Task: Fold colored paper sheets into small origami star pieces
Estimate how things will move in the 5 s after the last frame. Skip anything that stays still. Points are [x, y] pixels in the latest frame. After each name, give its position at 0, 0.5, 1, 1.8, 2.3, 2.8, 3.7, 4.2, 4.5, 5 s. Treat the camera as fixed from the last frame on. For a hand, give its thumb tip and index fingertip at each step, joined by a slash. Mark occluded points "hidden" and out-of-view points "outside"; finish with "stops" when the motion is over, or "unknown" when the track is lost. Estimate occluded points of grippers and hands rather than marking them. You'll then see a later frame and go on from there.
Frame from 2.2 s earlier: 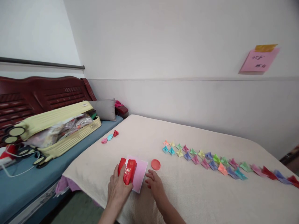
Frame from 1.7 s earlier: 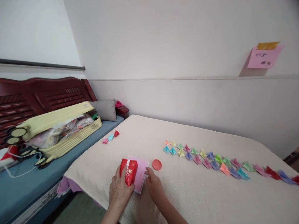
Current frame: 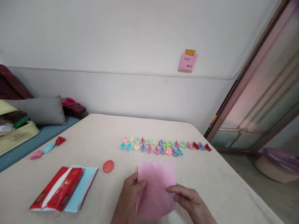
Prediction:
pink paper sheet: [156, 189] [158, 199] [161, 180] [160, 188] [155, 186] [150, 185] [154, 179] [155, 182] [160, 190] [162, 191]
left hand: [149, 182]/[153, 174] [148, 187]/[151, 178] [146, 177]/[151, 174] [152, 182]/[155, 178] [151, 184]/[150, 179] [146, 181]/[147, 178] [152, 185]/[151, 179] [154, 187]/[150, 176] [158, 195]/[157, 182] [156, 187]/[158, 191]
right hand: [175, 195]/[169, 191] [174, 208]/[169, 196] [174, 184]/[173, 189] [172, 190]/[173, 174] [178, 181]/[174, 174] [170, 206]/[162, 191] [167, 189]/[170, 197] [165, 194]/[167, 185] [164, 195]/[162, 187] [163, 194]/[161, 193]

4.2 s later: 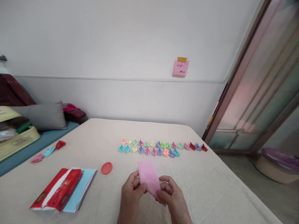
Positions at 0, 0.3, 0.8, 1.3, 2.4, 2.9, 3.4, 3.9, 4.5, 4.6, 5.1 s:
pink paper sheet: [149, 179] [153, 185] [156, 186] [157, 182] [154, 182] [150, 181] [155, 183] [153, 187] [157, 186] [156, 186] [157, 193]
left hand: [148, 182]/[145, 173] [151, 189]/[151, 178] [150, 182]/[152, 187] [150, 181]/[153, 189] [153, 188]/[154, 185] [151, 186]/[153, 183] [150, 184]/[152, 182] [145, 186]/[149, 186] [157, 196]/[155, 176] [156, 197]/[155, 177] [149, 190]/[156, 182]
right hand: [158, 189]/[161, 181] [156, 188]/[156, 182] [156, 188]/[155, 189] [164, 181]/[159, 182] [160, 185]/[162, 178] [165, 188]/[161, 180] [165, 189]/[160, 182] [162, 190]/[157, 187] [162, 189]/[156, 191] [162, 189]/[156, 191] [159, 192]/[154, 196]

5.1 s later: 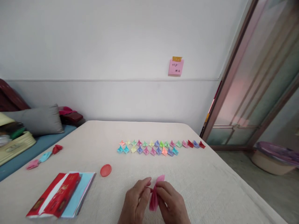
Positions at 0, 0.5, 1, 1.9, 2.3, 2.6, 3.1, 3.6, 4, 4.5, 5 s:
pink paper sheet: [156, 192] [152, 197] [149, 192] [152, 193] [152, 190] [153, 192] [153, 184] [151, 185] [150, 181] [155, 186] [153, 184]
left hand: [148, 189]/[154, 181] [145, 196]/[154, 199] [142, 196]/[145, 194] [145, 187]/[148, 197] [148, 194]/[150, 180] [149, 190]/[148, 180] [153, 191]/[153, 192] [150, 189]/[153, 185] [150, 186]/[151, 180] [153, 189]/[156, 190] [153, 190]/[155, 188]
right hand: [158, 191]/[153, 195] [155, 196]/[149, 202] [157, 194]/[161, 201] [157, 195]/[157, 195] [157, 192]/[159, 176] [155, 191]/[155, 191] [157, 187]/[158, 188] [157, 189]/[157, 188] [163, 185]/[163, 172] [164, 186]/[162, 177] [163, 188]/[161, 180]

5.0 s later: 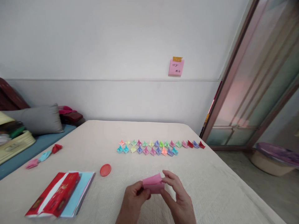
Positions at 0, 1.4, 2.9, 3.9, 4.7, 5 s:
pink paper sheet: [153, 184] [153, 189] [154, 187] [153, 198] [155, 192] [153, 192]
left hand: [152, 189]/[154, 188] [150, 195]/[149, 193] [149, 191]/[151, 195] [152, 191]/[155, 189] [148, 195]/[155, 197] [147, 191]/[151, 189]
right hand: [162, 188]/[161, 180] [155, 192]/[152, 191] [160, 190]/[156, 191] [156, 193]/[153, 193] [163, 197]/[158, 191] [159, 193]/[156, 187]

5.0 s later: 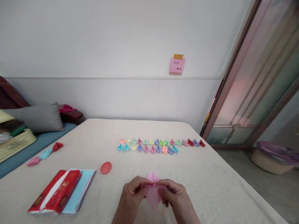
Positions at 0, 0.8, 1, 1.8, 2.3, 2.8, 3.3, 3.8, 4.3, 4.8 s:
pink paper sheet: [153, 190] [154, 187] [154, 187] [153, 185] [155, 185] [154, 185] [153, 183] [155, 189] stops
left hand: [148, 188]/[152, 187] [146, 190]/[153, 192] [146, 187]/[152, 190] [150, 188]/[152, 187] [152, 189]/[153, 184] [151, 188]/[152, 183] [152, 187]/[142, 167] [155, 194]/[149, 173] [152, 185]/[152, 191] [149, 181]/[146, 192]
right hand: [159, 190]/[156, 185] [164, 194]/[158, 189] [164, 193]/[157, 189] [160, 190]/[155, 187] [158, 187]/[159, 169] [157, 186]/[156, 178] [155, 186]/[155, 180] [153, 189]/[154, 194] stops

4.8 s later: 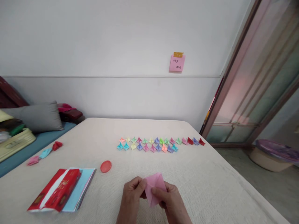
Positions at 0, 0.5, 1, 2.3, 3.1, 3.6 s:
pink paper sheet: [155, 188] [154, 189] [151, 182] [152, 188] [152, 194] [154, 189]
left hand: [148, 179]/[146, 190] [149, 180]/[150, 192] [150, 181]/[150, 187] [148, 181]/[153, 182] [145, 188]/[150, 191] [148, 191]/[146, 197]
right hand: [153, 187]/[154, 194] [153, 189]/[156, 194] [155, 185]/[161, 196] [158, 189]/[160, 194] [161, 196]/[155, 194] [161, 195]/[158, 185]

